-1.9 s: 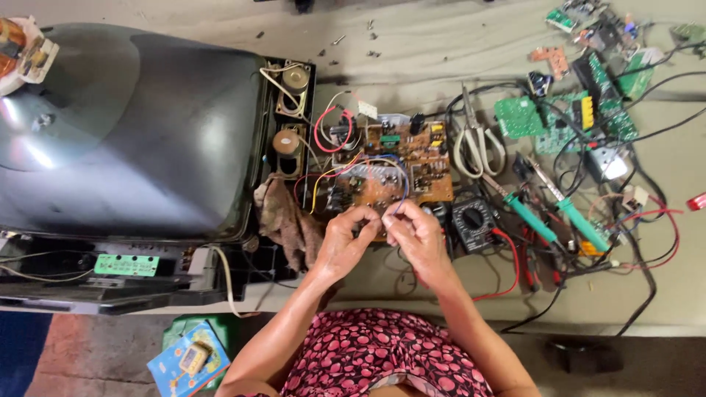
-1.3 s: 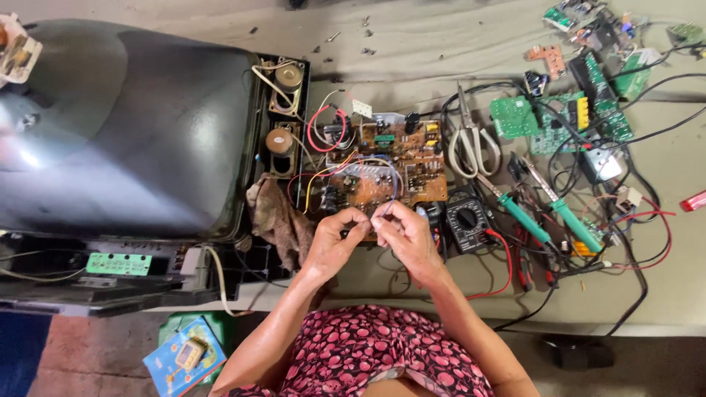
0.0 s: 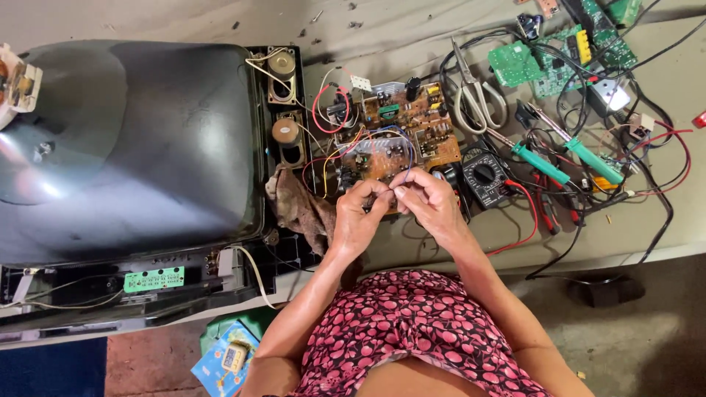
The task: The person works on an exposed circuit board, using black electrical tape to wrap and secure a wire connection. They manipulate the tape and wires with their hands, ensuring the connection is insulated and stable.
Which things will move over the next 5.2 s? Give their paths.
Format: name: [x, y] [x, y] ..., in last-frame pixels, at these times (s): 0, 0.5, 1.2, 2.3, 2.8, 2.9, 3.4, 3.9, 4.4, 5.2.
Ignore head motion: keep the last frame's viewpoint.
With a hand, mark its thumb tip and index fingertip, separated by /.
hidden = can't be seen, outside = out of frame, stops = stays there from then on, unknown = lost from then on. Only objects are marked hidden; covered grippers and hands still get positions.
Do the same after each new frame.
thin blue spliced wire: [411, 154] [399, 151] [397, 151] [396, 151] [397, 152] [397, 152] [400, 151] stops
left hand: [388, 195]/[391, 197] [379, 195]/[378, 199] [374, 192]/[376, 196] [373, 193]/[376, 198] [374, 195]/[377, 197] [375, 195]/[378, 198] [376, 194]/[380, 197] [375, 192]/[377, 195] [374, 185]/[379, 186] [374, 182]/[378, 186]
right hand: [397, 190]/[392, 187] [385, 185]/[380, 183] [385, 182]/[382, 181] [381, 185]/[377, 184] [385, 189]/[381, 185] [385, 189]/[381, 186] [385, 187]/[382, 184] [383, 184]/[379, 183] [384, 176]/[378, 173] [384, 177]/[379, 175]

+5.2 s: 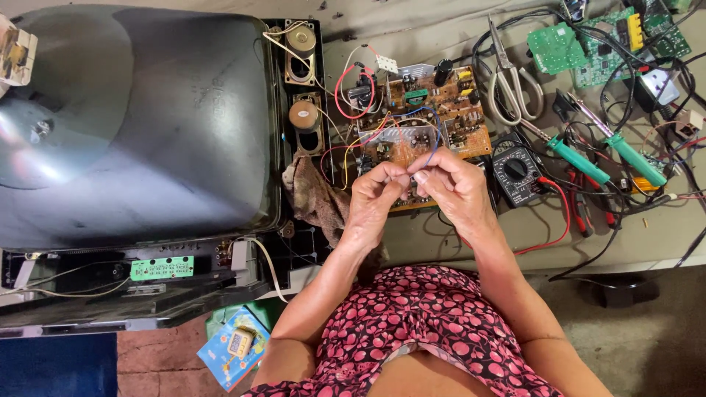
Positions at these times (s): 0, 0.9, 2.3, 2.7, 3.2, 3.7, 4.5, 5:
roll of black electrical tape: [475, 170] [475, 170] [475, 170] [475, 170] [475, 170] [469, 172] [462, 173] [422, 198]
thin blue spliced wire: [437, 139] [433, 143] [439, 142] [432, 149] [428, 155] [430, 158] [432, 153] [439, 153]
left hand: [405, 178]/[410, 182] [400, 187]/[406, 191] [397, 185]/[404, 196] [395, 195]/[400, 202] [392, 201]/[396, 208] [386, 195]/[392, 202] [386, 188]/[392, 192] [403, 192]/[404, 181]
right hand: [419, 173]/[414, 170] [413, 178]/[408, 172] [408, 178]/[405, 174] [404, 190]/[400, 185] [397, 197]/[394, 190] [437, 177]/[430, 169] [464, 186]/[475, 178] [419, 212]/[437, 199]

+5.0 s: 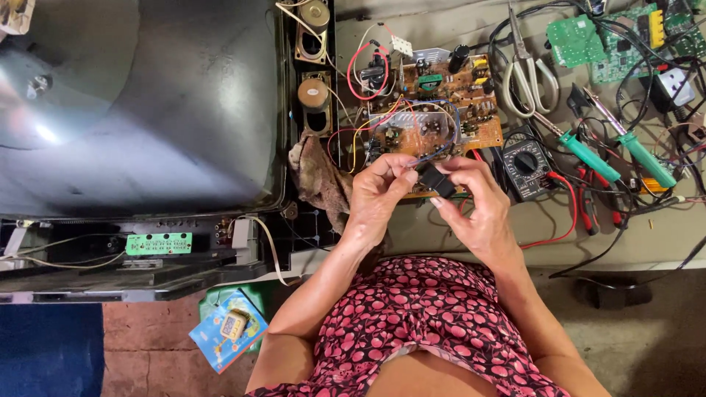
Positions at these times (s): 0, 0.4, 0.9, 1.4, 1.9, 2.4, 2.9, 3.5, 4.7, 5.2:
roll of black electrical tape: [436, 181] [428, 184] [424, 188] [416, 195] [416, 201] [421, 203] [415, 213] [417, 198] [411, 196] [411, 195]
left hand: [414, 176]/[415, 165] [411, 180]/[411, 181] [410, 179]/[407, 182] [407, 174]/[405, 178] [408, 179]/[407, 177] [406, 186]/[408, 181] [403, 185]/[408, 184] [395, 172]/[403, 170] [403, 185]/[402, 166] [404, 186]/[406, 166]
right hand: [430, 196]/[450, 184] [424, 195]/[443, 188] [418, 203]/[436, 195] [432, 194]/[406, 179] [429, 205]/[410, 185] [433, 204]/[418, 187] [430, 211]/[407, 194] [424, 199]/[411, 182] [417, 199]/[410, 174] [416, 199]/[411, 174]

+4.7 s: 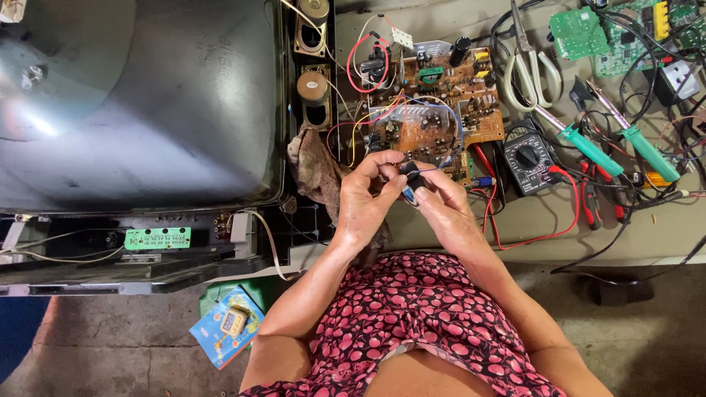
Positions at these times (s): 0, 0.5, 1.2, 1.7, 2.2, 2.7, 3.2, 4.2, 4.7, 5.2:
thin blue spliced wire: [459, 138] [460, 136] [460, 135] [459, 135] [458, 135] [455, 135] [453, 135] [449, 134] [449, 133] [442, 128]
left hand: [403, 176]/[402, 157] [404, 177]/[406, 157] [400, 175]/[398, 162] [399, 175]/[399, 167] [399, 175]/[401, 164] [392, 175]/[397, 166] [390, 174]/[394, 165] stops

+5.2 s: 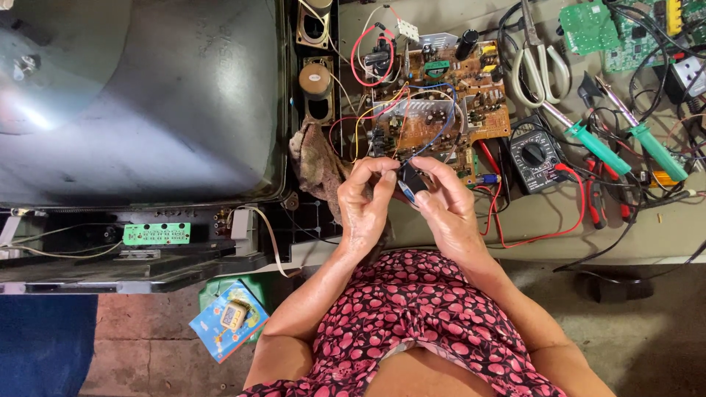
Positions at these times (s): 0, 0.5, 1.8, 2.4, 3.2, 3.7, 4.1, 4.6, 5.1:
left hand: [392, 172]/[398, 166] [393, 167]/[395, 170] [398, 173]/[399, 175] [398, 178]/[399, 177] [395, 176]/[400, 176] [396, 177]/[400, 180] [397, 175]/[403, 177] [399, 174]/[398, 179] [398, 163]/[394, 186]
right hand: [420, 194]/[418, 163] [414, 196]/[411, 163] [408, 204]/[420, 171] [416, 200]/[416, 174] [410, 200]/[409, 173] [412, 190]/[404, 168] [416, 179]/[412, 167] [414, 173]/[412, 167] [411, 171]/[411, 167]

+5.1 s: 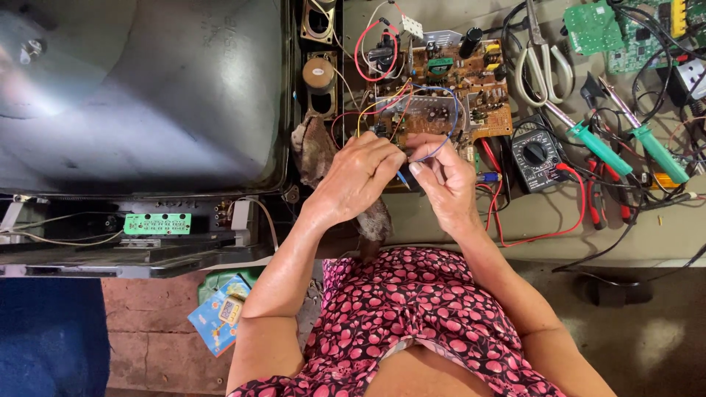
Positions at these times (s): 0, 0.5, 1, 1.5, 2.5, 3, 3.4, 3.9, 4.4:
roll of black electrical tape: [405, 178] [405, 172] [400, 168] [395, 164] [404, 165] [400, 166] [401, 165] [387, 168] [416, 168]
left hand: [400, 154]/[395, 178] [400, 159]/[401, 162] [398, 157]/[400, 155] [390, 154]/[390, 154] [393, 153]/[395, 156] [389, 151]/[393, 154] [391, 155]/[393, 156] [377, 155]/[380, 155] [403, 155]/[404, 157]
right hand: [413, 164]/[413, 160] [420, 161]/[413, 148] [458, 158]/[453, 144] [673, 148]/[677, 139] [647, 201]/[651, 191] [634, 214]/[648, 211] [619, 207]/[629, 203] outside [497, 163]/[492, 146]

